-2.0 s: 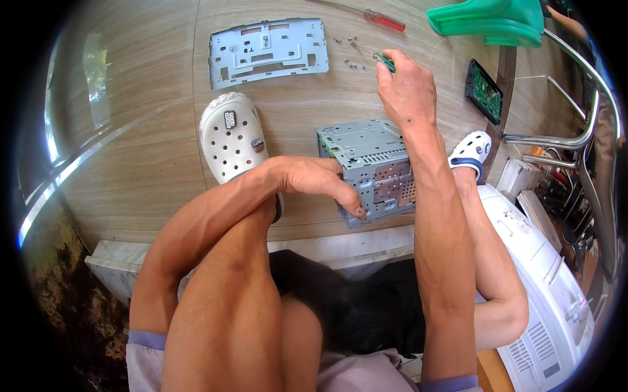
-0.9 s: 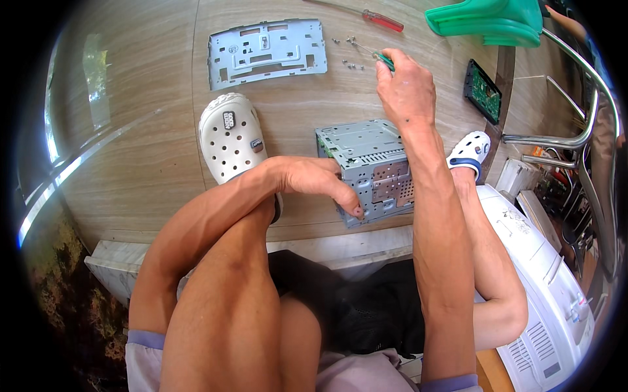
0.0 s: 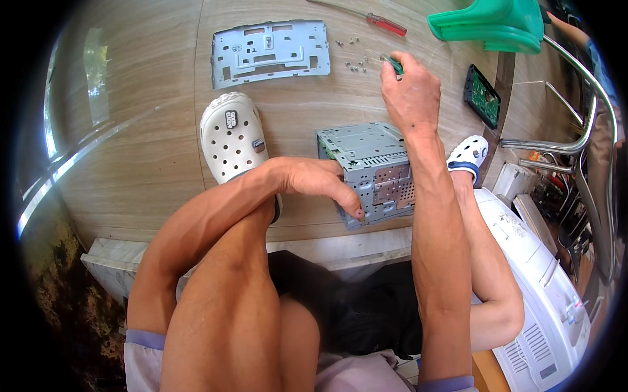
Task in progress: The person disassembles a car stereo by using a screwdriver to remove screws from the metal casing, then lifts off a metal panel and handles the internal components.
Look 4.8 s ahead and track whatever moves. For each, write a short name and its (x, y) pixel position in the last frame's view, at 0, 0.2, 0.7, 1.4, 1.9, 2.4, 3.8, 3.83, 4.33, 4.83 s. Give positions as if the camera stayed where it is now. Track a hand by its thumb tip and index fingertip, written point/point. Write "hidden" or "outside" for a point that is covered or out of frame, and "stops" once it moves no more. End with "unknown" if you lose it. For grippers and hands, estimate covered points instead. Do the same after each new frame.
green-handled screwdriver: (391, 62) (390, 61) (434, 68) (462, 250) hidden hidden (384, 225) (386, 225) (421, 225) hidden
left hand: (361, 214)/(362, 206) (361, 214)/(362, 206) (359, 216)/(360, 206) (344, 220)/(353, 204) (352, 220)/(353, 208) stops
right hand: (388, 62)/(392, 55) (387, 63)/(391, 55) (443, 92)/(446, 82) (468, 238)/(464, 227) (375, 212)/(396, 173) (388, 206)/(387, 182) (371, 213)/(372, 201) (372, 213)/(372, 201) (398, 210)/(430, 188) (399, 210)/(431, 179)

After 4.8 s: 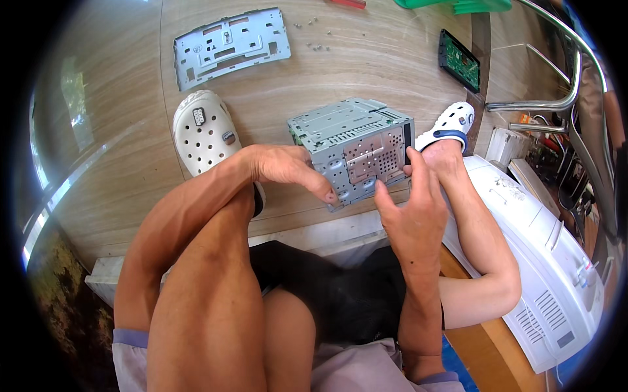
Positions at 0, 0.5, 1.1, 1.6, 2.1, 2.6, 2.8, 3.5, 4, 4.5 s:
small perforated metal plate: (375, 158) (376, 158) (375, 158) (375, 156) (377, 159) (380, 159) (373, 158) (384, 143) (357, 130) (362, 137)
left hand: (331, 199)/(343, 185) (331, 199)/(343, 182) (329, 204)/(342, 189) (329, 204)/(342, 192) (330, 203)/(339, 193) (305, 214)/(305, 184) (326, 187)/(334, 151) (351, 149)/(348, 133) (329, 143)/(320, 105) (333, 147)/(327, 111)
right hand: (383, 184)/(412, 147) (384, 184)/(418, 141) (387, 185)/(420, 140) (386, 182)/(418, 138) (386, 184)/(403, 151) (388, 186)/(401, 157) (381, 184)/(392, 156) (358, 159)/(373, 134) (345, 138)/(358, 120) (369, 145)/(377, 129)

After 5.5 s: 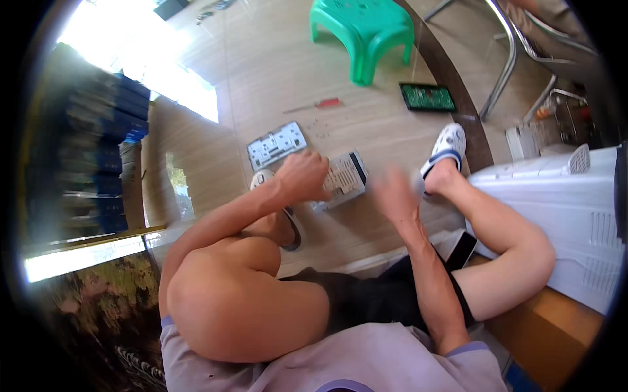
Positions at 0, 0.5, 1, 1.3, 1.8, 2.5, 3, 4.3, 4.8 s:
green-handled screwdriver: hidden hidden (386, 189) (389, 193) (391, 196) (401, 191) (505, 136) (388, 121) (429, 127)
small perforated metal plate: (339, 175) (335, 179) (322, 163) (322, 129) (350, 144) (343, 142) stops
left hand: (323, 188)/(313, 168) (320, 198)/(309, 178) (312, 185)/(300, 165) (320, 148)/(304, 139) (347, 160)/(334, 145) (303, 165)/(302, 165) (302, 168)/(301, 165) (309, 97)/(291, 70) (290, 186)/(287, 171)
right hand: (373, 172)/(388, 159) (368, 184)/(380, 183) (373, 183)/(382, 183) (374, 187)/(382, 187) (375, 185)/(383, 186) (384, 182)/(398, 176) (497, 127)/(494, 99) (397, 118)/(389, 110) (428, 140)/(404, 120)

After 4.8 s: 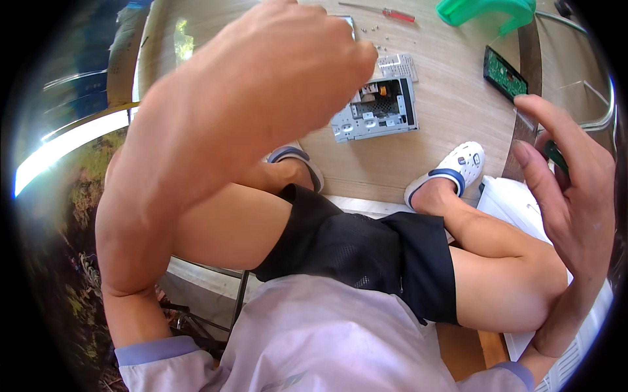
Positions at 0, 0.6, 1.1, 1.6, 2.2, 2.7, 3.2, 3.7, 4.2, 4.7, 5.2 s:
green-handled screwdriver: (549, 149) (554, 156) hidden hidden hidden (588, 132) (582, 114) (569, 57) (560, 69) (560, 80) hidden
metal car stereo unit: (375, 109) (375, 109) (375, 109) (370, 101) (379, 102) (416, 86) outside outside outside (466, 21) (419, 103)
left hand: (320, 101)/(323, 78) (325, 175)/(323, 169) (359, 124)/(359, 112) (363, 124)/(358, 115) (369, 115)/(358, 103) (382, 78)/(347, 71) unknown
right hand: (536, 158)/(528, 113) (504, 182)/(517, 175) (439, 390)/(478, 349) outside/(485, 374) outside/(490, 368) (565, 117)/(553, 104) unknown

